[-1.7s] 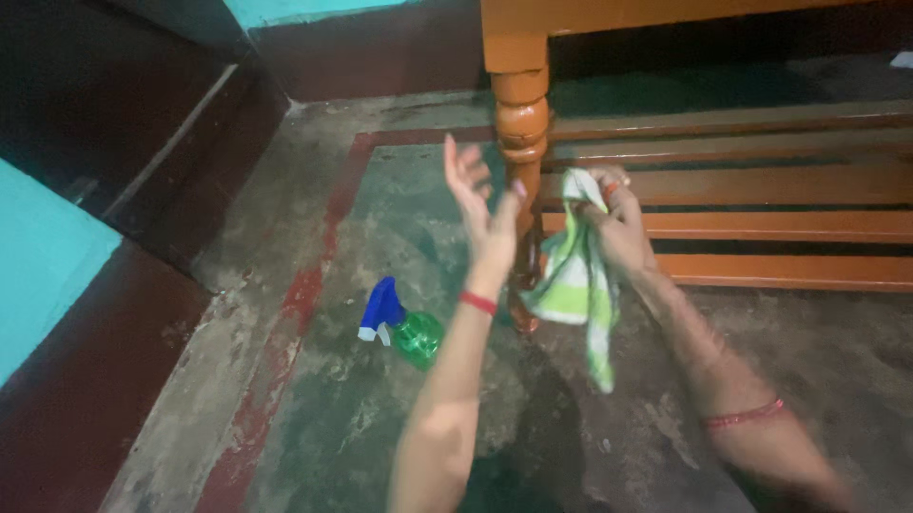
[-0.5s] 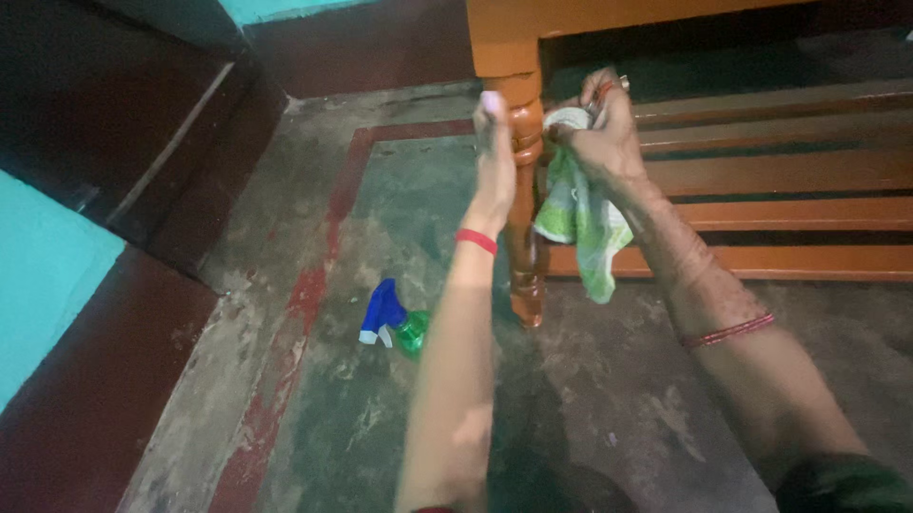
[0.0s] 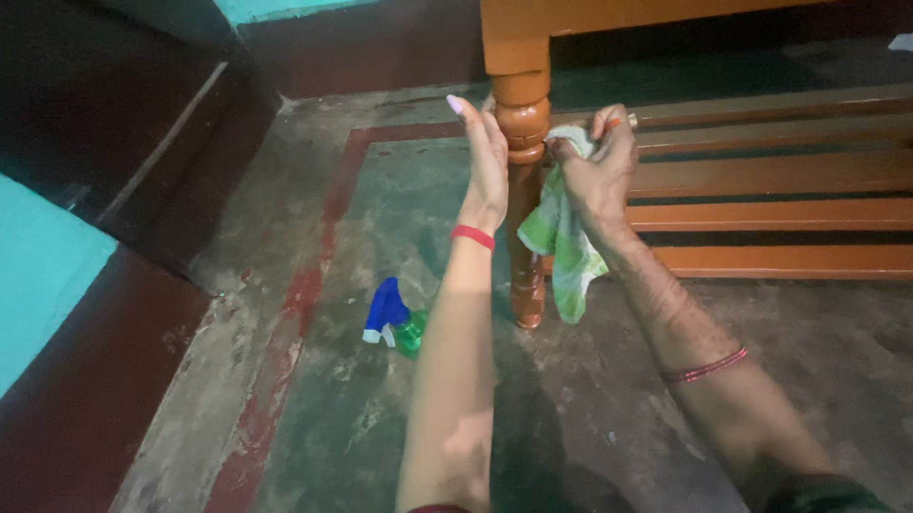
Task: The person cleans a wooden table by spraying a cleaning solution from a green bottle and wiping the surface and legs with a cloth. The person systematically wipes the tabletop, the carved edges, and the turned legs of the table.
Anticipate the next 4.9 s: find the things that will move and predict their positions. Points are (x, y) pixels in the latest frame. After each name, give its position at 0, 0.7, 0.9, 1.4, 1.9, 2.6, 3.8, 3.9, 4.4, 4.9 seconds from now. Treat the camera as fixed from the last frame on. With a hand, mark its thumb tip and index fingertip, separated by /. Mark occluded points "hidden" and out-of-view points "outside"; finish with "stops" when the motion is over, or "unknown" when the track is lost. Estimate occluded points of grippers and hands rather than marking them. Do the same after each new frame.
green and white checked cloth: (562, 232) (531, 273) (509, 274) (477, 246) (458, 237) (502, 255) (605, 251) (609, 259) (568, 310) (551, 318)
left hand: (453, 105)/(509, 81) (518, 172)/(518, 165) (488, 170)/(480, 150) (476, 141)/(478, 132) (505, 178)/(506, 163) (559, 200)/(561, 178) (476, 208)/(484, 200) (479, 218)/(491, 212) (479, 254)/(506, 257) (501, 256)/(524, 251)
right hand: (557, 142)/(594, 136) (547, 173)/(546, 176) (563, 166)/(530, 176) (539, 157)/(552, 133) (542, 170)/(560, 146) (573, 176)/(567, 161) (619, 196)/(610, 177) (615, 198)/(608, 182) (576, 260)/(568, 251) (556, 265)/(556, 254)

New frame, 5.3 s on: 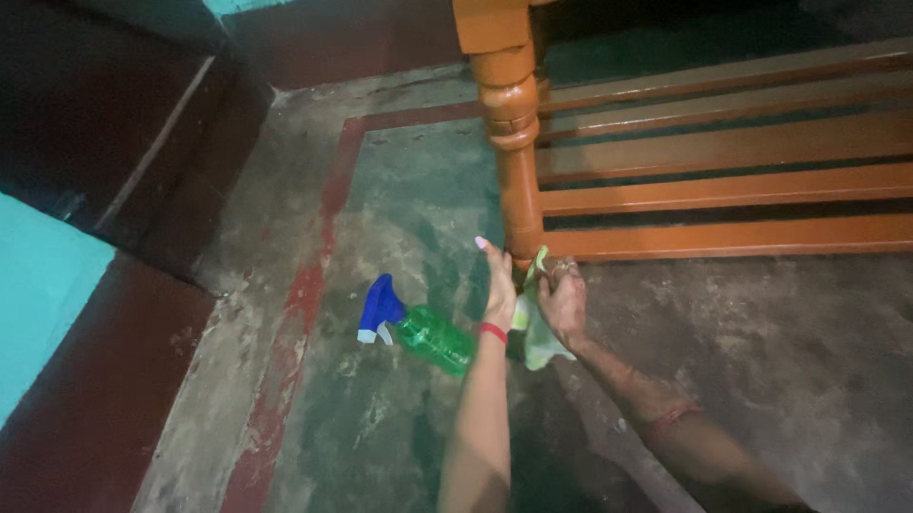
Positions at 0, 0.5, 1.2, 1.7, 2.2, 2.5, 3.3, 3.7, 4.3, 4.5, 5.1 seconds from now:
green and white checked cloth: (538, 313) (589, 285) (532, 321) (525, 331) (568, 322) (580, 313) (590, 316) (546, 272) (531, 238) (550, 238) (535, 249)
left hand: (479, 251)/(489, 248) (459, 248)/(480, 254) (469, 249)/(505, 251) (469, 251)/(483, 248) (470, 246)/(492, 248) (470, 246)/(492, 249) (466, 248)/(474, 244) (486, 225)/(452, 199) (519, 244)/(510, 228) (529, 242)/(527, 224) (427, 242)/(409, 213)
right hand: (543, 278)/(546, 270) (535, 290)/(513, 262) (541, 272)/(538, 256) (532, 294)/(528, 277) (522, 306)/(517, 286) (535, 301)/(524, 280) (584, 272)/(572, 238) (578, 210)/(583, 183) (588, 186)/(566, 213) (543, 218)/(559, 182) (536, 243)/(542, 198)

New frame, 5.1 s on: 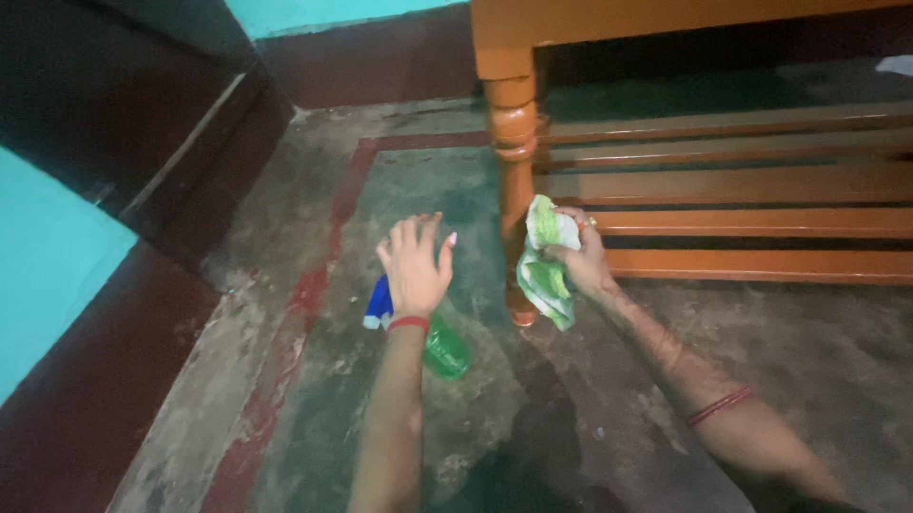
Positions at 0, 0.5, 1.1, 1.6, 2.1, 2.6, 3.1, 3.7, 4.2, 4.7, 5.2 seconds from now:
green and white checked cloth: (545, 256) (521, 242) (530, 239) (532, 238) (559, 224) (571, 229) (550, 243) (592, 225) (637, 207) (750, 201) (834, 205)
green spray bottle with blue nozzle: (435, 339) (435, 339) (430, 327) (443, 326) (456, 321) (462, 310) (480, 323) (533, 309) (547, 298) (582, 313) (612, 325)
left hand: (452, 243)/(438, 217) (424, 248)/(379, 233) (410, 314)/(385, 304) (437, 292)/(425, 285) (467, 285)/(454, 271) (474, 293)/(463, 298) (505, 300)/(481, 306) (557, 287)/(520, 246) (560, 272)/(535, 247) (601, 277)/(588, 263) (613, 275)/(596, 263)
right hand: (546, 251)/(553, 212) (518, 267)/(524, 227) (526, 263)/(536, 222) (529, 260)/(539, 219) (551, 250)/(567, 207) (566, 252)/(583, 209) (547, 270)/(558, 226) (586, 252)/(597, 211) (622, 238)/(644, 195) (725, 235)/(762, 191) (799, 241)/(854, 194)

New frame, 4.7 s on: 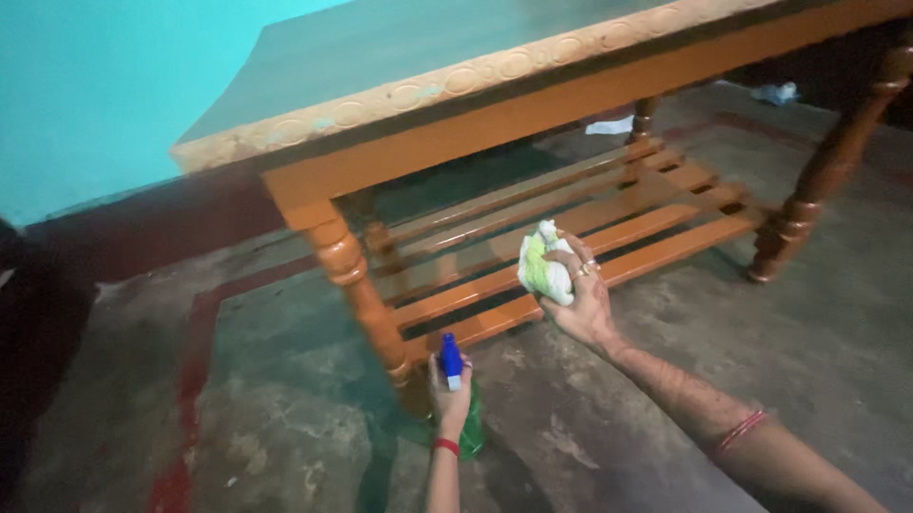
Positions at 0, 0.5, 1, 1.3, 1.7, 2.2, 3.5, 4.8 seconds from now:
green and white checked cloth: (544, 265) (592, 254) (644, 253) (731, 236) (894, 107) outside outside outside
green spray bottle with blue nozzle: (464, 402) (490, 402) (559, 371) (640, 342) (699, 296) (771, 216) (805, 268) outside
left hand: (467, 360)/(453, 351) (476, 354)/(459, 349) (565, 323)/(541, 307) (649, 291)/(622, 271) (702, 240)/(680, 224) (782, 163)/(754, 144) (828, 207)/(797, 184) outside/(879, 153)
right hand: (540, 295)/(547, 256) (585, 285)/(599, 244) (639, 291)/(648, 243) (723, 272)/(739, 215) (853, 144)/outside outside outside outside

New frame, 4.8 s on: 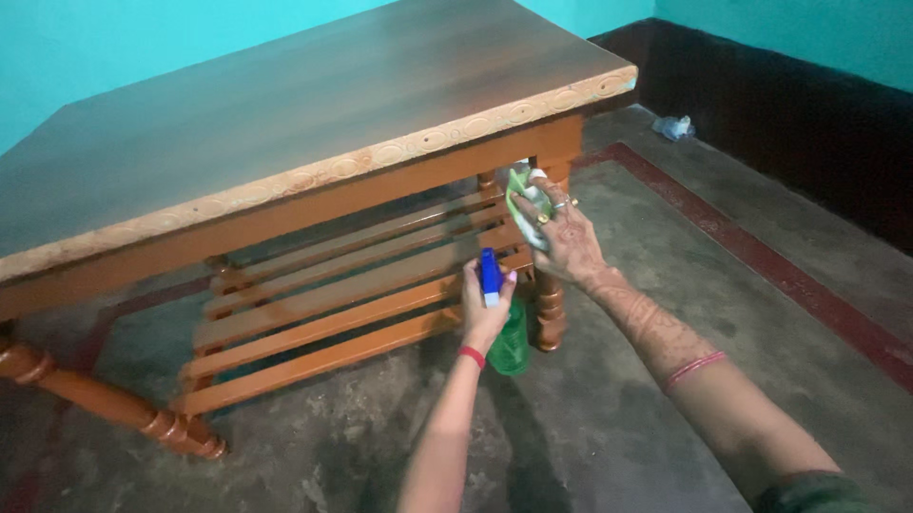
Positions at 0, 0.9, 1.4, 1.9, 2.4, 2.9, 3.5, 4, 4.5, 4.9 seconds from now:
green and white checked cloth: (526, 207) (578, 149) (581, 149) (590, 157) (582, 163) (594, 166) (603, 180) (608, 180) (599, 176) (611, 177)
green spray bottle with blue nozzle: (504, 321) (554, 264) (544, 264) (548, 285) (567, 269) (587, 265) (593, 272) (591, 268) (586, 268) (598, 269)
left hand: (513, 274)/(489, 262) (553, 214)/(530, 204) (548, 213)/(520, 205) (556, 228)/(533, 217) (571, 219)/(550, 207) (578, 222)/(563, 214) (576, 229)/(544, 215) (570, 231)/(548, 221) (578, 221)/(548, 206) (585, 215)/(552, 210)
right hand: (540, 243)/(515, 196) (578, 171)/(580, 137) (580, 164)/(583, 130) (584, 177)/(589, 141) (578, 185)/(581, 149) (595, 178)/(597, 157) (613, 194)/(601, 174) (618, 194)/(608, 177) (604, 189)/(598, 171) (613, 191)/(596, 166)

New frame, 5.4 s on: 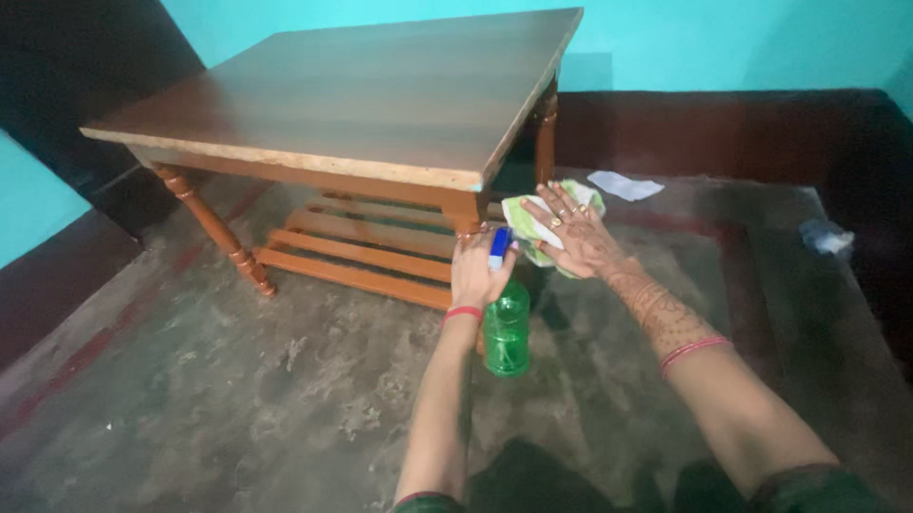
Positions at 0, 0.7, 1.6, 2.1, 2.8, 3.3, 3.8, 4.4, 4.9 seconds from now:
green and white checked cloth: (545, 222) (544, 229) (544, 241) (527, 226) (531, 204) (523, 194) (526, 203) (539, 194) (551, 210)
green spray bottle with blue nozzle: (506, 313) (547, 289) (546, 316) (553, 315) (561, 275) (541, 273) (534, 273) (554, 241) (568, 230)
left hand: (514, 246)/(498, 229) (530, 231)/(500, 213) (526, 248)/(493, 240) (533, 234)/(498, 228) (531, 208)/(498, 204) (509, 217)/(478, 213) (483, 224)/(463, 231) (512, 192)/(480, 202) (530, 171)/(508, 174)
right hand: (537, 249)/(521, 200) (547, 233)/(522, 201) (555, 234)/(514, 214) (542, 228)/(507, 200) (534, 200)/(517, 181) (526, 189)/(515, 175) (528, 194)/(518, 178) (544, 193)/(538, 163) (548, 203)/(536, 189)

